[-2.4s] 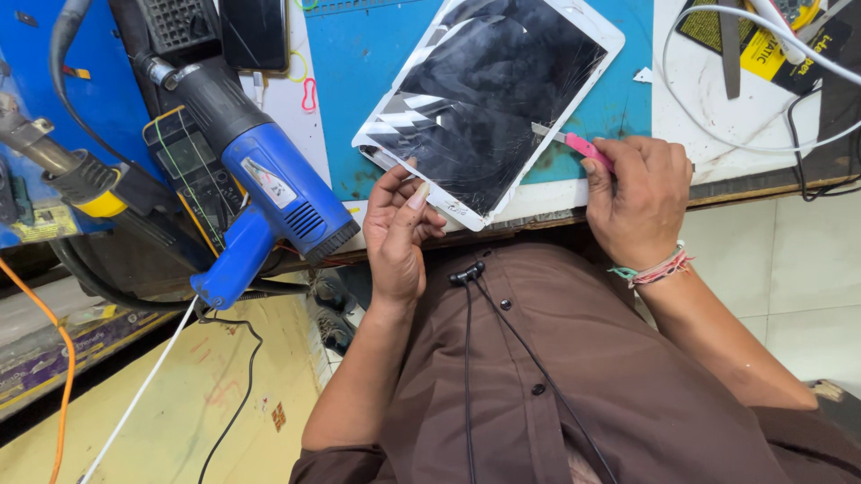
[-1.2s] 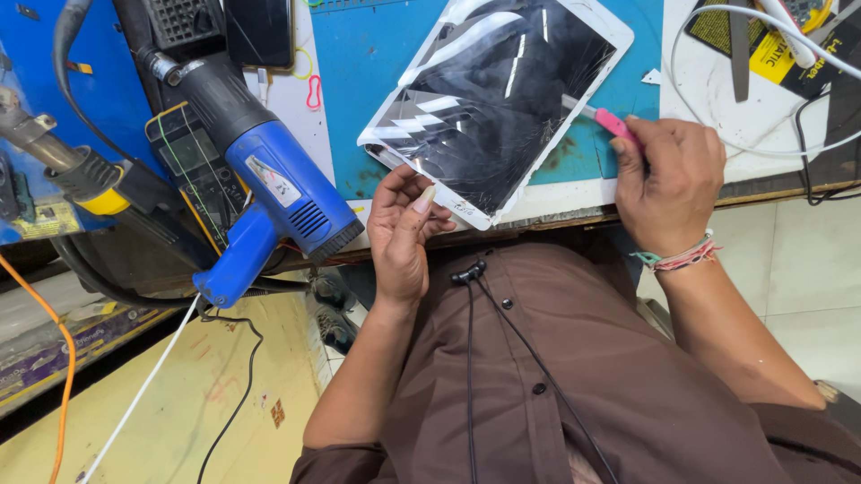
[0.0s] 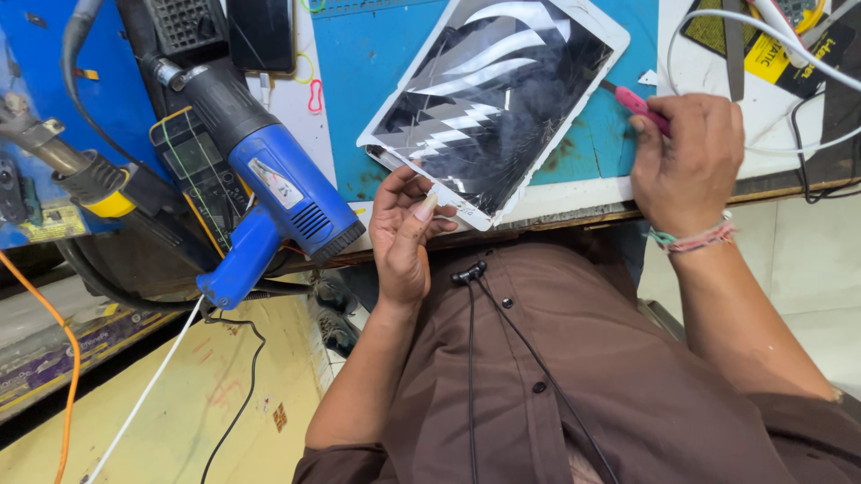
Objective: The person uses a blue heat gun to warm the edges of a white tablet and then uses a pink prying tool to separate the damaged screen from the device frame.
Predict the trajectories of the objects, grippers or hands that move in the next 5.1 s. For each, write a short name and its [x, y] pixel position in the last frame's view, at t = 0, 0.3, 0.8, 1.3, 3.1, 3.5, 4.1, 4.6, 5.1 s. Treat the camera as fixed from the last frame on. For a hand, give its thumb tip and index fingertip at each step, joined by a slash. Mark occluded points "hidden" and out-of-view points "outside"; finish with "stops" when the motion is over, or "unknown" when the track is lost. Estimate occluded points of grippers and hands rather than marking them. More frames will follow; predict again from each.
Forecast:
white tablet with cracked screen: [492, 97] [493, 98] [499, 98] [460, 103] [444, 137] stops
pink utility knife: [643, 109] [690, 114] [679, 144] stops
blue heat gun: [274, 180] [274, 180] [274, 180] [274, 180] [274, 180] [256, 182] [324, 211] [614, 53] [649, 39]
left hand: [424, 205]/[415, 166] [437, 203]/[418, 165] [459, 189]/[422, 165] [432, 197]/[374, 158] [223, 162]/[182, 112] [253, 289]/[212, 253] [284, 331]/[257, 274] [426, 276]/[404, 235] [427, 247]/[416, 214]
right hand: [648, 128]/[658, 122] [698, 137]/[706, 130] [576, 157]/[597, 138] [292, 348]/[273, 310] [404, 325]/[394, 295] [551, 175]/[558, 162] [418, 276]/[427, 246] [582, 129]/[790, 39] [639, 89]/[804, 11]

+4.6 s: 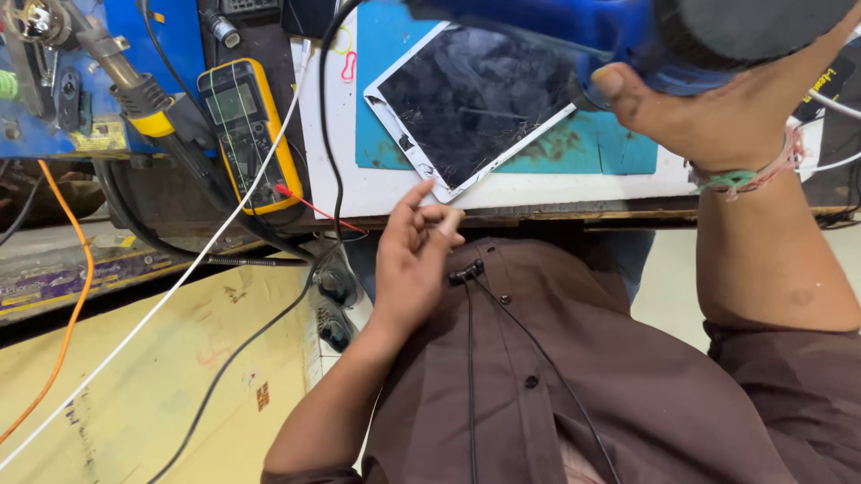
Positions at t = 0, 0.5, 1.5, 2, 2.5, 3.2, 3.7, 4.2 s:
white tablet with cracked screen: [479, 86] [479, 86] [479, 86] [493, 73] [494, 71] [495, 74] [479, 79] [467, 73]
blue heat gun: [646, 38] [677, 39] [691, 39] [677, 49] [677, 39] [677, 35] [677, 45] [670, 60]
left hand: [450, 223]/[432, 184] [449, 208]/[440, 181] [451, 203]/[436, 167] [436, 193]/[437, 168] [439, 181]/[440, 172] [464, 177]/[481, 190] [431, 178]/[443, 192] [416, 190]/[450, 168]
right hand: [612, 98]/outside [666, 76]/outside [689, 69]/outside [693, 50]/outside [708, 32]/outside [705, 40]/outside [666, 85]/outside [643, 100]/[834, 16]

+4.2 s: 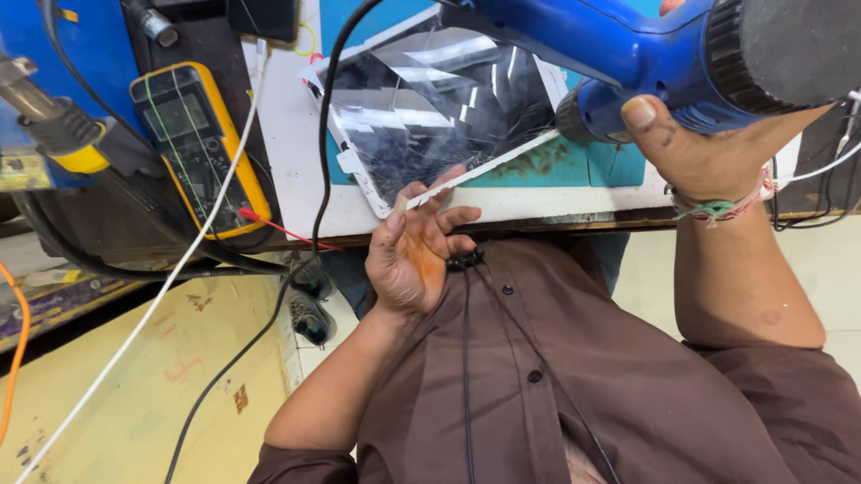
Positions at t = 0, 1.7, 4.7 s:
left hand: [392, 212]/[427, 185] [424, 200]/[480, 149] [418, 196]/[480, 141]
right hand: [625, 110]/[826, 35] [643, 104]/[849, 34] unknown

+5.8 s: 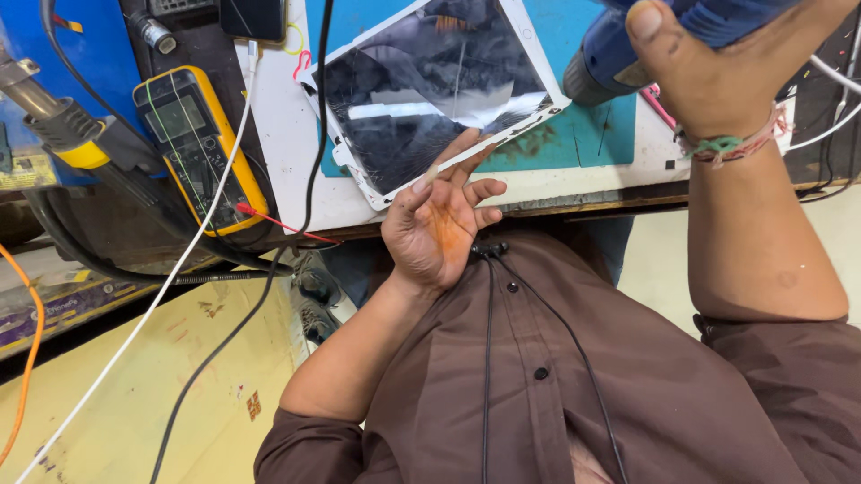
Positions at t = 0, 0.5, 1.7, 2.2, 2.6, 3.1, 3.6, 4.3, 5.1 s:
pink utility knife: [661, 108] hidden [656, 117] [630, 124] [626, 102] [666, 83] [649, 121] [641, 118] [648, 122]
blue heat gun: [626, 40] [578, 72] [221, 117] [239, 116] stops
left hand: [420, 186]/[473, 135] [446, 249]/[395, 196] [166, 150]/[161, 80] [258, 217]/[239, 160] [437, 216]/[390, 166] [432, 240]/[372, 186] [419, 232]/[362, 186] [369, 217]/[380, 190] [384, 221]/[380, 195]
right hand: [657, 45]/outside [574, 145]/[706, 48] [654, 133]/[660, 123] [637, 134]/[638, 129] [636, 118]/[645, 113] [636, 149]/[662, 68] [615, 102]/[625, 95] [606, 102]/[616, 92] [610, 100]/[616, 100]

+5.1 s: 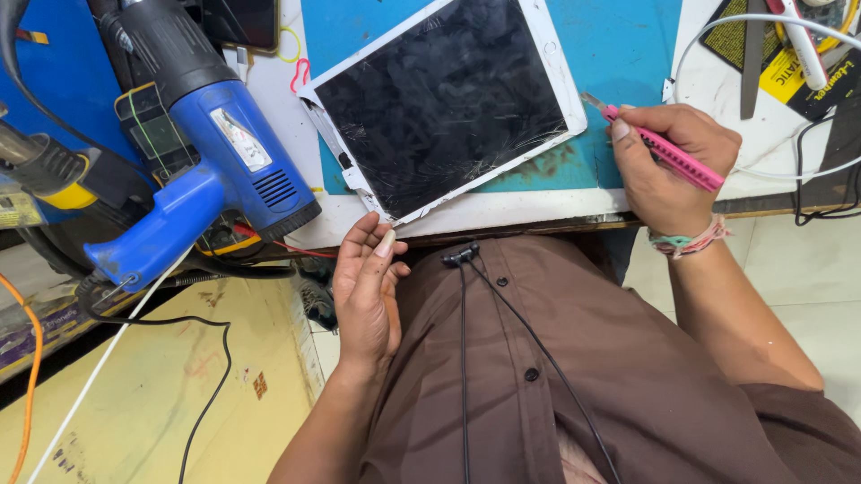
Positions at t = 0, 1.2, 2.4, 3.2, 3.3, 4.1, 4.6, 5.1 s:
white tablet with cracked screen: [444, 100] [449, 97] [452, 101] [458, 103] [460, 100] [458, 97] [466, 97] [457, 97]
pink utility knife: [659, 148] [695, 72] [678, 72] [674, 81] [674, 78] [688, 104] [688, 116] [675, 121]
left hand: [383, 245]/[378, 214] [385, 243]/[378, 211] [385, 241]/[376, 207] [388, 239]/[380, 205] [387, 239]/[379, 205] [387, 224]/[391, 197] [394, 216]/[397, 200] [446, 200]/[448, 167]
right hand: [619, 120]/[625, 119] [651, 85]/[641, 78] [651, 82]/[637, 87] [651, 84]/[636, 96] [653, 83]/[638, 93] [664, 103]/[646, 108] [672, 105]/[657, 112] [668, 108]/[650, 106]

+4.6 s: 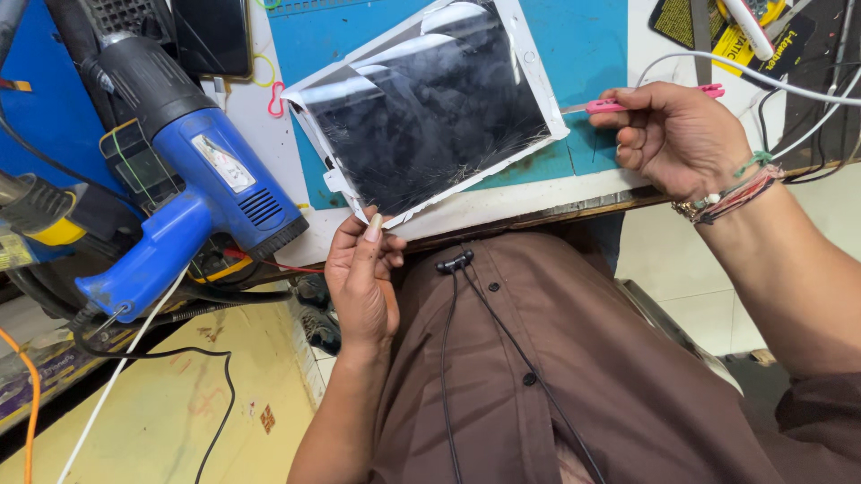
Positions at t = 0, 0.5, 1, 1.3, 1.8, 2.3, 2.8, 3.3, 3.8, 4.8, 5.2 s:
pink utility knife: [646, 101] [632, 107] [657, 104] [631, 100] [655, 92] [643, 96] [598, 77] [589, 72] [569, 65] [566, 65] [561, 53]
left hand: [370, 227]/[372, 212] [417, 206]/[418, 174] [434, 192]/[426, 160] [423, 195]/[421, 161] [416, 193]/[419, 158] [424, 187]/[419, 158] [432, 188]/[428, 160] stops
right hand: [629, 93]/[616, 100] [624, 95]/[607, 96] [635, 93]/[620, 85] [594, 96]/[584, 90] [622, 97]/[596, 110] [623, 83]/[583, 97] [594, 88]/[585, 55] [575, 80]/[579, 61] [565, 75]/[563, 55] [564, 70]/[565, 57] [564, 61]/[562, 48]

